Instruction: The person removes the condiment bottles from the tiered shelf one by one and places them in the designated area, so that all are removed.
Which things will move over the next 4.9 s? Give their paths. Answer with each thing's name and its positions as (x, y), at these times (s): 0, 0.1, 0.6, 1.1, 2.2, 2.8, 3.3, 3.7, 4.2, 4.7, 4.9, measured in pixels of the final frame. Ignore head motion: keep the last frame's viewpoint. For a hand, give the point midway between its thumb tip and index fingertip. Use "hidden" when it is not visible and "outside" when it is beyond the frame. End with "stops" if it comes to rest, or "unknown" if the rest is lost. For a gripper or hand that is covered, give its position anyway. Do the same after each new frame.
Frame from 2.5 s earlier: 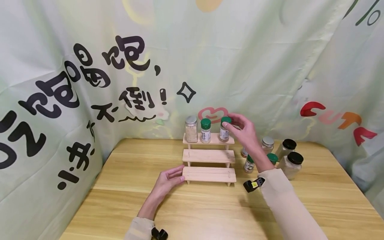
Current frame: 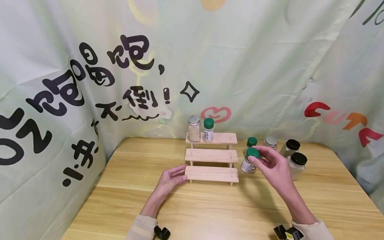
small green-capped spice bottle: (250, 161) (251, 162) (253, 169) (256, 175) (258, 177) (258, 178) stops
right hand: (256, 154) (257, 155) (260, 163) (262, 169) (263, 172) (263, 169) (261, 161) (252, 154) (240, 144) (230, 137) (228, 134)

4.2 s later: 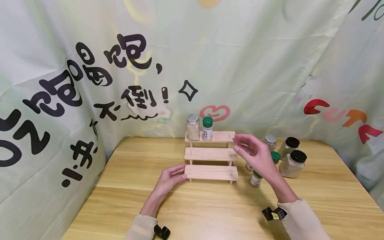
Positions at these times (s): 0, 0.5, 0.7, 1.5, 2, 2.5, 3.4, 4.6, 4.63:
green-capped spice bottle with white label: (208, 129) (208, 129) (208, 129) (208, 129) (207, 128) (208, 128) (214, 133) (236, 156) (237, 157)
right hand: (239, 143) (229, 135) (226, 133) (215, 121) (210, 121) (211, 121) (218, 125) (243, 150) (244, 150)

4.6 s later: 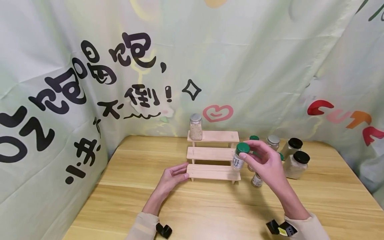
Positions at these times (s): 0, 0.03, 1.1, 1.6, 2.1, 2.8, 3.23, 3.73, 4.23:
green-capped spice bottle with white label: (239, 156) (240, 157) (278, 169) (292, 174) (288, 177) (279, 180) stops
right hand: (247, 150) (247, 151) (287, 164) (303, 168) (298, 171) (288, 175) (287, 176) (289, 174) (291, 164)

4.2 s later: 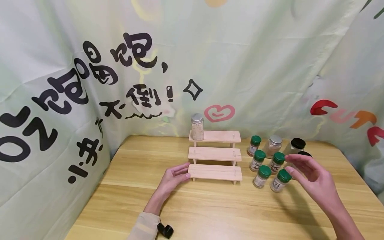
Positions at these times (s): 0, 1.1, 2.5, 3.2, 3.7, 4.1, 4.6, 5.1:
glass jar with silver lid: (197, 127) (197, 127) (197, 127) (197, 127) (197, 127) (197, 127) (199, 129) (205, 132)
right hand: (293, 164) (255, 148) (218, 124) (206, 119) (199, 118) (199, 119) (201, 121) (207, 124)

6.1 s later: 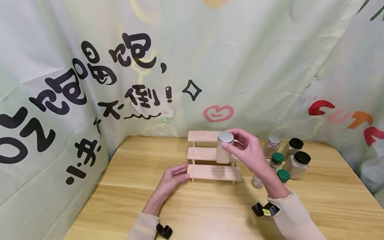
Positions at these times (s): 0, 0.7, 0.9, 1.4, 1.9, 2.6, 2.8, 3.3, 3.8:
glass jar with silver lid: (224, 147) (244, 161) (250, 166) (266, 174) (285, 177) (308, 176) (312, 177) (306, 181) hidden
right hand: (227, 139) (250, 153) (256, 158) (273, 168) (294, 169) (320, 170) (324, 171) (317, 175) unknown

